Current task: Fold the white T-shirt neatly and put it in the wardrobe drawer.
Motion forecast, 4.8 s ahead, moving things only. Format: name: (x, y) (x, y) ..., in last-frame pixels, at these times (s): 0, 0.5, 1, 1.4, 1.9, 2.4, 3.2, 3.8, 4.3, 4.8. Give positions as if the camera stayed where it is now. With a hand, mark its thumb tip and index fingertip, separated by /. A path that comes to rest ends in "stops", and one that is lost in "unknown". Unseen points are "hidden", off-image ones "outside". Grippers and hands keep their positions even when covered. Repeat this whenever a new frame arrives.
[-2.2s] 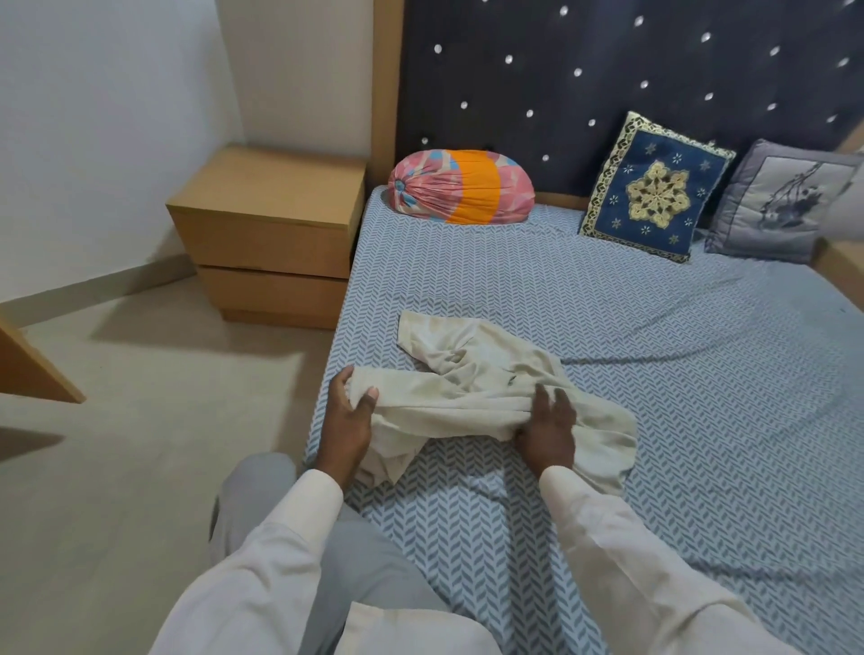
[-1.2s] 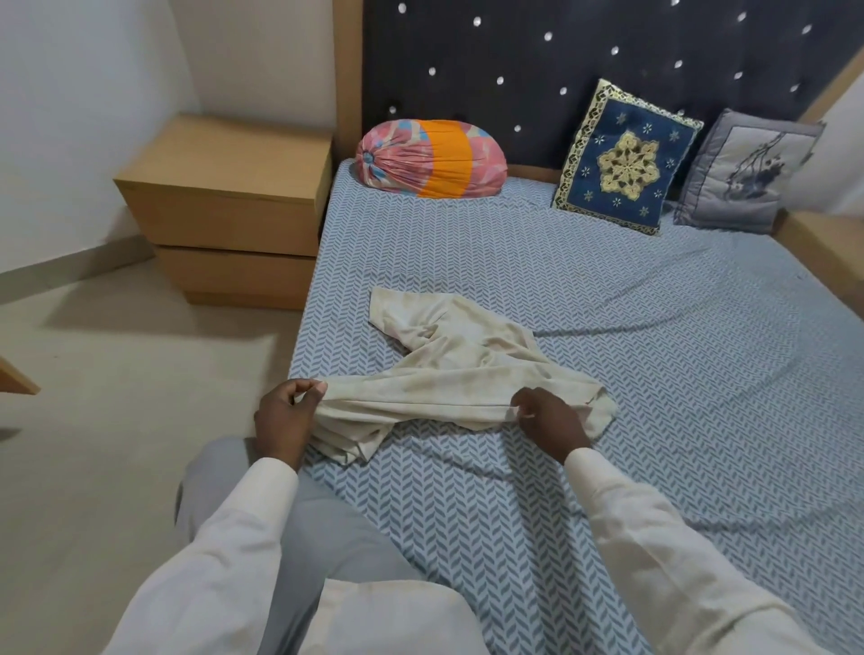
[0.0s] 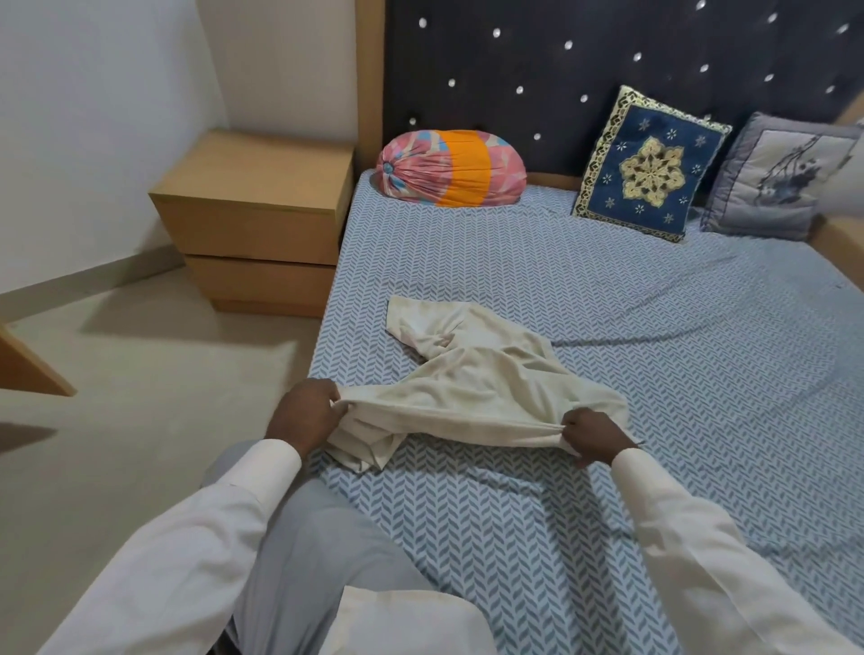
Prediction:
off-white mottled T-shirt: (467, 384) (468, 380) (478, 391) (505, 164) (539, 196) (495, 331) (478, 411) (474, 397) stops
left hand: (348, 403)/(337, 403) (333, 396)/(331, 399) (336, 419)/(344, 434) (397, 28)/(401, 4) (369, 219)/(373, 212) (333, 435)/(345, 418) (309, 500)/(312, 472) (439, 482)/(434, 424) (436, 482)/(419, 411) (440, 474)/(413, 414)
right hand: (572, 432)/(568, 440) (572, 426)/(576, 424) (564, 463)/(576, 446) (663, 121)/(711, 94) (635, 267)/(635, 247) (605, 417)/(595, 413) (597, 507)/(601, 503) (612, 480)/(625, 475) (711, 531)/(727, 519) (701, 540)/(717, 549)

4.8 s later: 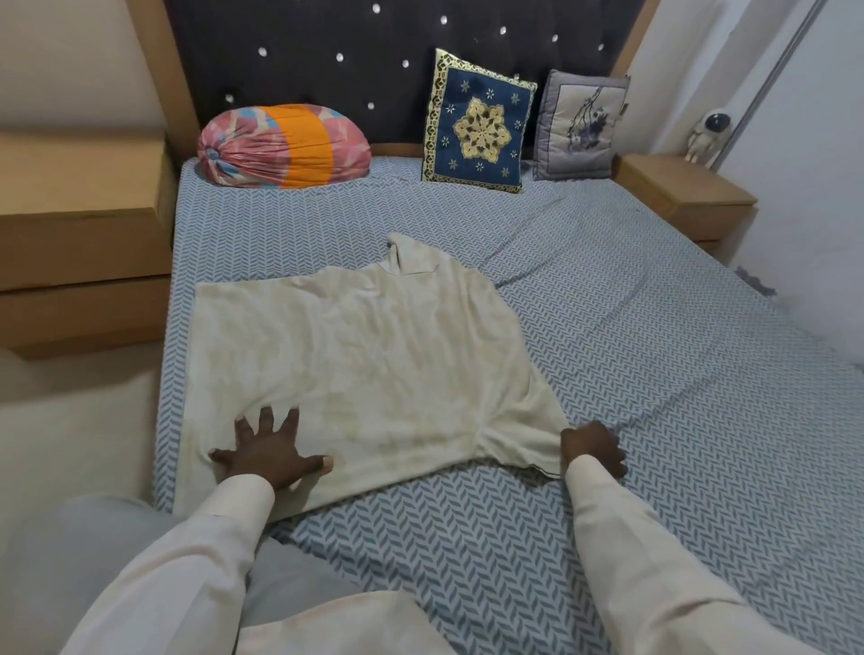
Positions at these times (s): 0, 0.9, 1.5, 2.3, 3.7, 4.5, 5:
left hand: (333, 455)/(293, 405) (382, 411)/(363, 363) (376, 390)/(352, 337) (374, 393)/(349, 322) (362, 360)/(337, 289) (329, 331)/(291, 279) (327, 330)/(293, 272)
right hand: (569, 434)/(583, 438) (554, 375)/(556, 382) (512, 339)/(523, 338) (529, 326)/(535, 331) (467, 258)/(473, 252) (405, 249)/(398, 247) (368, 266)/(370, 266)

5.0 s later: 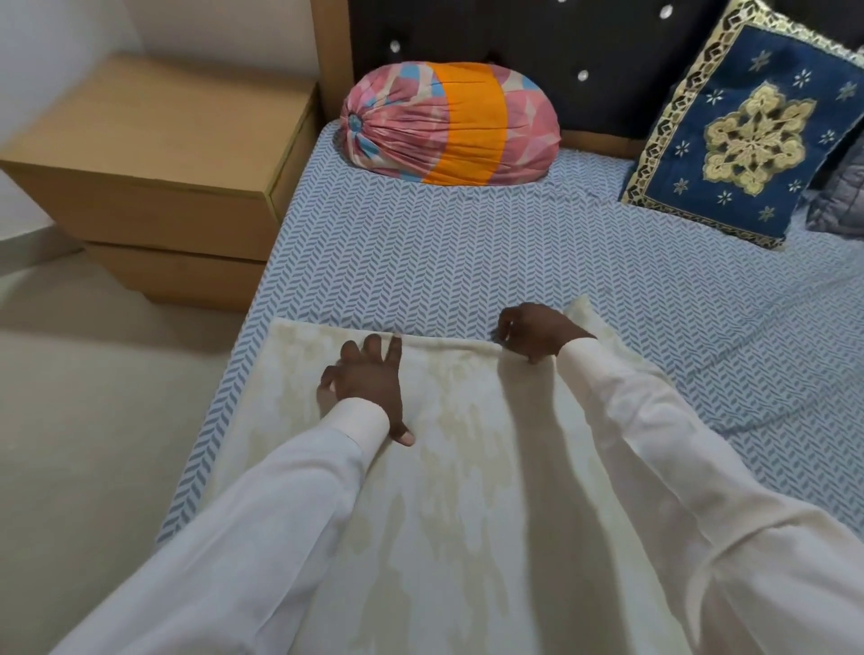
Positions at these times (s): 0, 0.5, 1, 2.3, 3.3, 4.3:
off-white mottled T-shirt: (452, 500) (435, 500) (417, 497) (438, 630) outside (446, 642)
left hand: (412, 442)/(394, 333) (298, 322)/(297, 311) (271, 312)/(277, 302) outside outside outside
right hand: (501, 344)/(504, 342) (522, 351)/(510, 345) (522, 341)/(519, 324) outside outside outside

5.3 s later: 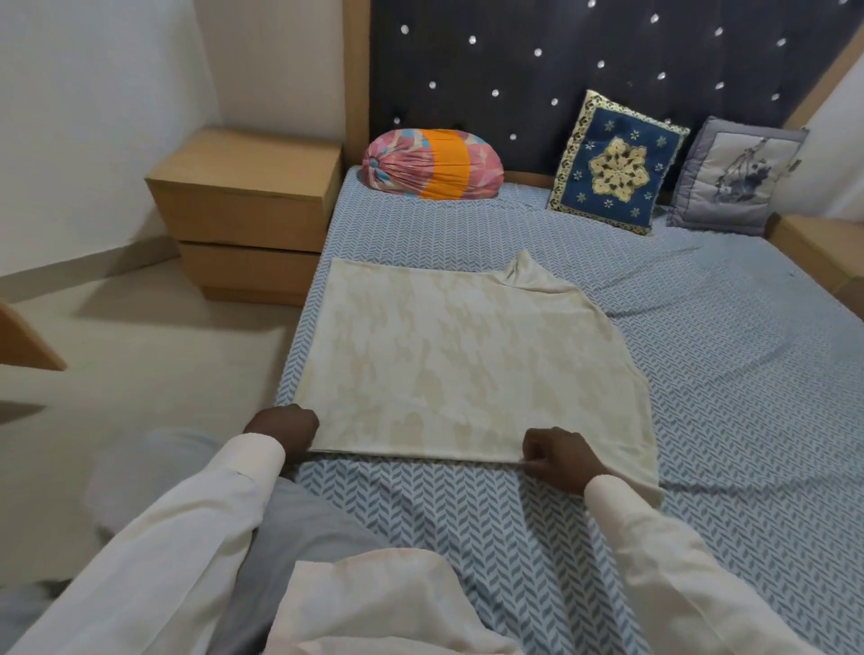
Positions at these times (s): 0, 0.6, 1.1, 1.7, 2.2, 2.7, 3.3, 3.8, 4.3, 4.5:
off-white mottled T-shirt: (473, 362) (473, 329) (468, 323) (464, 327) (457, 328) (450, 335) (451, 333) (450, 331) (446, 338) (447, 340)
left hand: (302, 439)/(302, 430) (318, 343)/(319, 335) (329, 329)/(321, 321) (467, 391)/(453, 352) (469, 392)/(452, 351) (461, 366)/(451, 349) (413, 357)/(402, 336) stops
right hand: (528, 468)/(533, 462) (522, 365)/(521, 365) (512, 347)/(513, 348) (521, 431)/(533, 409) (583, 301)/(586, 283) (637, 391)/(640, 387) (588, 302)/(591, 292) (521, 316)/(523, 304) (594, 346)/(601, 337) (622, 381)/(628, 379)

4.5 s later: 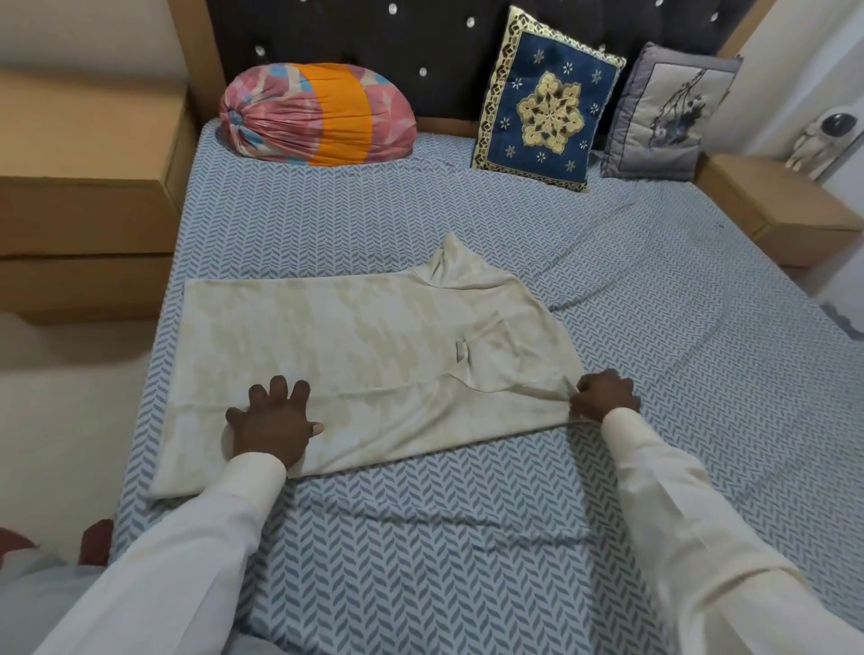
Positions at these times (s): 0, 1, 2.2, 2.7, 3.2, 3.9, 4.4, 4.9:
off-white mottled T-shirt: (367, 369) (376, 363) (368, 364) (381, 366) (373, 369) (362, 367) (391, 388) (385, 387)
left hand: (322, 420)/(302, 394) (224, 419)/(219, 384) (275, 446)/(242, 402) (268, 415)/(245, 396) (218, 314)/(219, 280) (168, 311)/(185, 302) (163, 422)/(182, 404) (292, 409)/(294, 384)
right hand: (577, 403)/(582, 395) (451, 367)/(456, 350) (616, 404)/(608, 401) (510, 359)/(514, 354) (413, 280)/(406, 261) (432, 295)/(430, 284) (450, 376)/(452, 365) (420, 363)/(437, 326)

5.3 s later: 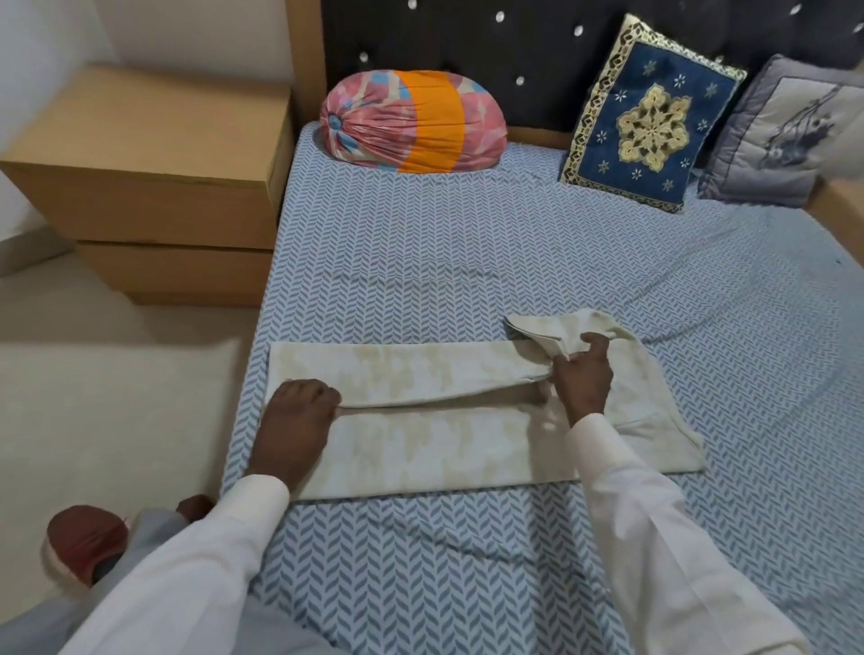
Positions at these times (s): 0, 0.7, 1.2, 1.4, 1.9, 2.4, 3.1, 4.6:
off-white mottled T-shirt: (473, 409) (466, 414) (462, 412) (459, 414) (463, 410) (461, 418) (454, 412) (453, 417)
left hand: (333, 410)/(332, 407) (437, 417)/(410, 371) (434, 431)/(411, 379) (435, 432)/(411, 380) (431, 425)/(406, 376) (382, 410)/(379, 409) (400, 429)/(383, 379) (406, 428)/(391, 358)
right hand: (558, 355)/(581, 341) (520, 354)/(523, 327) (633, 389)/(637, 371) (526, 374)/(541, 351) (646, 391)/(642, 394) (628, 364)/(644, 381) (655, 381)/(658, 366) (599, 376)/(601, 366)

